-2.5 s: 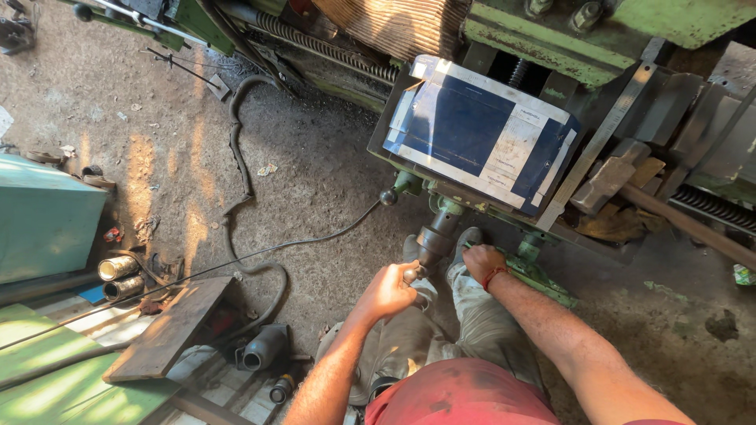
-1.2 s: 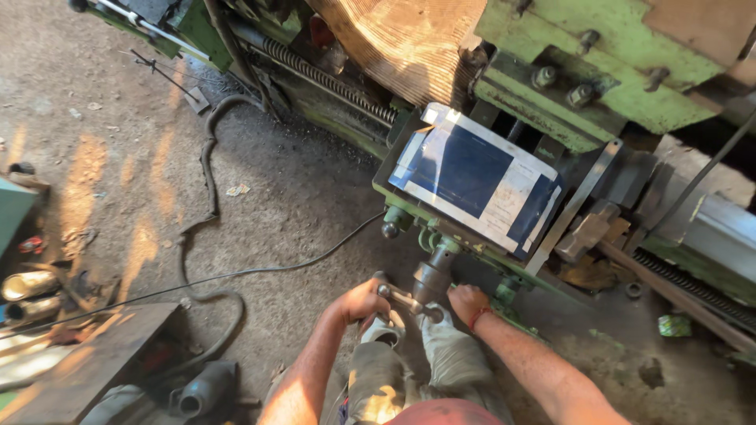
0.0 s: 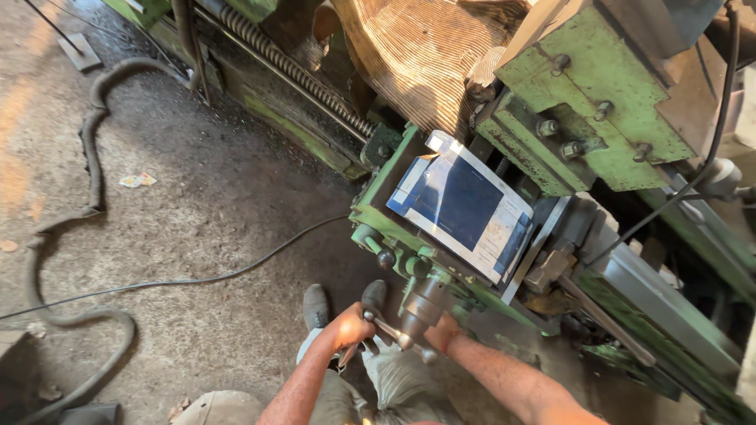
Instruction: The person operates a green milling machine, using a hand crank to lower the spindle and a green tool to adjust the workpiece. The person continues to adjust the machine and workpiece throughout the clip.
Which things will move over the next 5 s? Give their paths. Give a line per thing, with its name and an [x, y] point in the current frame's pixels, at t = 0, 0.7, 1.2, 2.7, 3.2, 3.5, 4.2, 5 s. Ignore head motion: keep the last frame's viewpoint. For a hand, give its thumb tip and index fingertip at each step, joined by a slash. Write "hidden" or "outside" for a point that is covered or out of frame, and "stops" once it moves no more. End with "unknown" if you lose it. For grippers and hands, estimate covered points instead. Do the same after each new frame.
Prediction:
steel ball-ended hand crank: [399, 336] [408, 343] [402, 342] [379, 333] [391, 334] [395, 337] [404, 340] [396, 341]
left hand: [372, 330]/[383, 331] [392, 334]/[377, 319] [399, 336]/[391, 320] [418, 341]/[414, 352] [437, 361]/[425, 368] [437, 369]/[418, 379] [423, 370]/[390, 315] [392, 357]/[393, 347]
right hand: [414, 320]/[409, 307] [416, 324]/[413, 312] [416, 323]/[420, 307] [399, 308]/[401, 308] [400, 308]/[398, 305] [400, 309]/[397, 305] [396, 303]/[395, 302] [398, 310]/[398, 309]

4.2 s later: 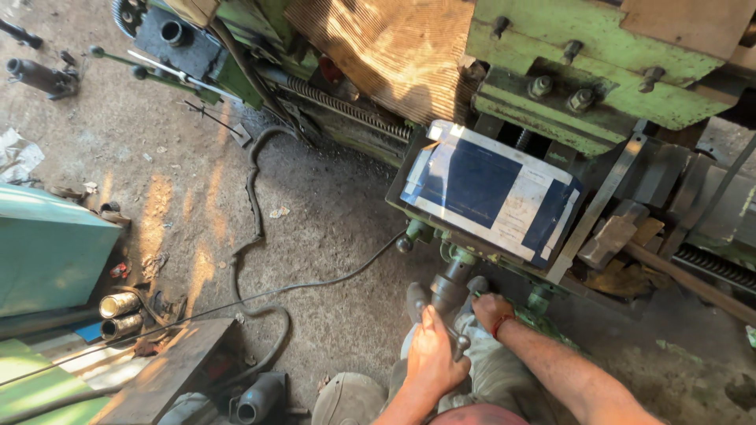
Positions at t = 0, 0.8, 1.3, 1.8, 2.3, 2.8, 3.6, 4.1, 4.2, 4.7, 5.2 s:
green metal handwheel: [539, 328] hidden hidden [546, 337] [546, 335] [547, 342] hidden hidden hidden [531, 335] [538, 327]
left hand: [465, 360]/[425, 305] [427, 344]/[433, 335] [426, 337]/[444, 320] [414, 336]/[431, 322] [405, 308]/[416, 299] [425, 317]/[416, 307] [448, 335]/[446, 320] [471, 324]/[471, 339] [476, 324]/[472, 340] [481, 339]/[474, 349] [488, 357]/[475, 369]
right hand: [473, 301]/[474, 300] [474, 307]/[477, 307] [478, 310]/[483, 311] [477, 304]/[480, 305] [479, 305]/[479, 307] [480, 311]/[481, 309] [473, 316]/[476, 316] [473, 311]/[477, 312] [471, 309]/[475, 311] [471, 309]/[472, 306] [471, 303]/[472, 301]

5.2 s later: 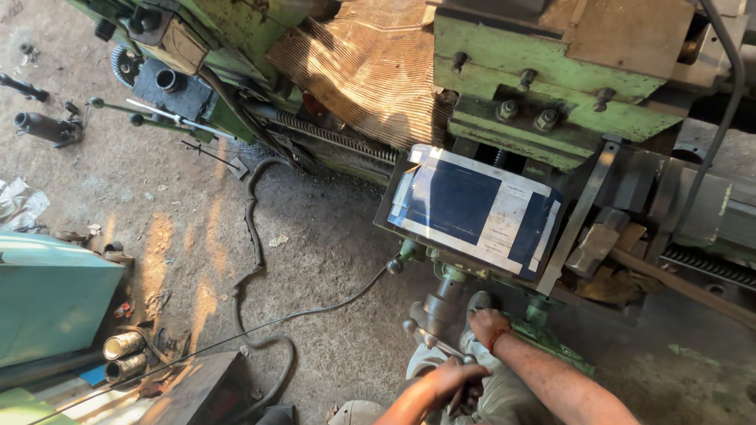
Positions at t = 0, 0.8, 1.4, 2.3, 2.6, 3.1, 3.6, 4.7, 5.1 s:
steel ball-ended hand crank: [436, 342] [444, 349] [440, 345] [439, 352] [437, 353] [438, 330] [438, 344] [441, 346] [451, 347]
green metal handwheel: [541, 340] [491, 332] [488, 330] [491, 320] [493, 327] [496, 329] [492, 322] [489, 329] [497, 342]
left hand: [488, 372]/[476, 385] [464, 379]/[422, 330] [455, 375]/[421, 325] [436, 365]/[431, 329] [432, 360]/[439, 338] [430, 342]/[444, 326] [423, 335]/[421, 330] [424, 335]/[422, 327] [439, 341]/[437, 327]
right hand: [472, 319]/[473, 317] [483, 339]/[486, 314] [483, 335]/[494, 329] [489, 328]/[497, 317] [487, 333]/[498, 326] [491, 335]/[504, 327] [489, 331]/[499, 322] [489, 337]/[497, 327] [488, 344]/[500, 336]

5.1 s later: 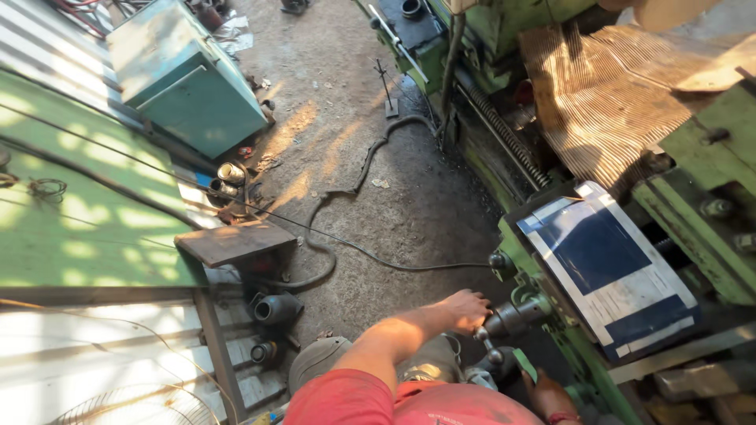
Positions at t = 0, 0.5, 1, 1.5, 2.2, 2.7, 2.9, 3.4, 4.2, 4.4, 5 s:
steel ball-ended hand crank: [484, 339] [482, 307] [492, 325] [489, 323] [484, 338] [478, 329] [470, 320] [470, 322] [483, 334] stops
green metal handwheel: [527, 366] [534, 348] [533, 353] [534, 353] [534, 364] [528, 360] [524, 352] [522, 348] [523, 355] [524, 356] [526, 363]
left hand: [477, 327]/[484, 315] [493, 339]/[493, 296] [498, 348]/[492, 308] [491, 341]/[489, 322] [488, 347]/[488, 341] [485, 342]/[487, 352] [484, 339]/[478, 351] [481, 335]/[488, 364] [490, 337]/[493, 376] [503, 375]/[488, 369] [477, 366]/[478, 324]
right hand: [519, 361]/[531, 364] [529, 356]/[543, 359] [529, 361]/[542, 364] [532, 362]/[545, 367] [529, 366]/[546, 373] [523, 364]/[540, 369] [520, 358]/[532, 362] [518, 356]/[530, 360] [519, 360]/[532, 366] stops

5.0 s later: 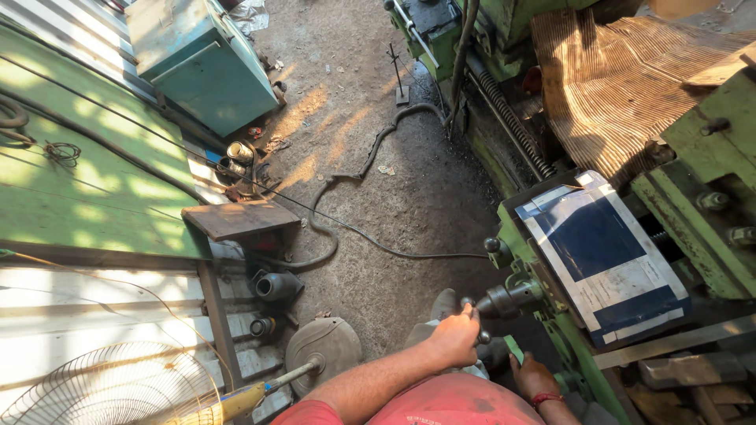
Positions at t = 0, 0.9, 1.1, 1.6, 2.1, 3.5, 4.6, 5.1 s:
steel ball-ended hand crank: [474, 320] [474, 310] [472, 309] [469, 303] [472, 317] [478, 318] [498, 322] [490, 315]
green metal handwheel: [515, 351] [522, 343] [521, 344] [521, 348] [521, 362] [529, 351] stops
left hand: [467, 346]/[472, 307] [464, 317]/[486, 304] [463, 315]/[488, 311] [456, 314]/[471, 311] [456, 318]/[466, 317] [467, 296]/[471, 293] [507, 335]/[501, 319] [494, 326]/[488, 317]
right hand: [508, 349]/[523, 357] [517, 351]/[529, 356] [517, 352]/[529, 358] [517, 353]/[529, 359] [512, 366]/[530, 372] [523, 356]/[536, 358] [528, 354]/[538, 352] [530, 356]/[541, 354]

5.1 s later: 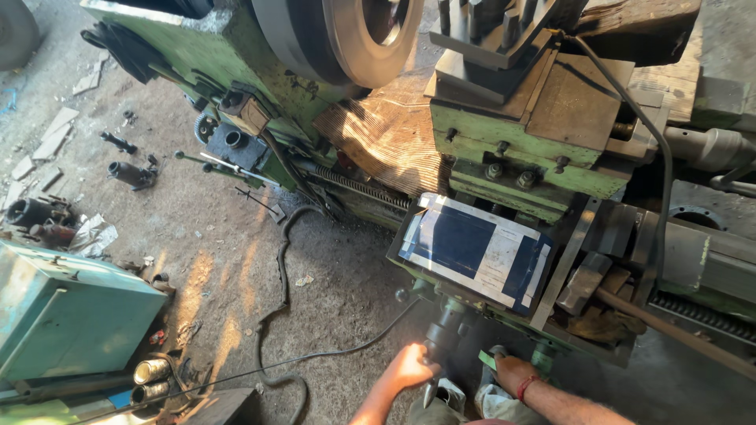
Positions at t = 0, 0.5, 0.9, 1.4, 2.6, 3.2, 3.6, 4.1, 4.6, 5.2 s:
steel ball-ended hand crank: [430, 361] [434, 372] [434, 372] [431, 370] [438, 372] [439, 376] [433, 372] [423, 369] stops
left hand: [437, 369]/[431, 364] [433, 368]/[432, 369] [430, 361]/[435, 365] [448, 373]/[458, 381] [448, 358]/[469, 388] [452, 405]/[425, 357] [437, 398]/[439, 356] [419, 388]/[425, 361] [412, 380]/[428, 362] [408, 375]/[424, 360]

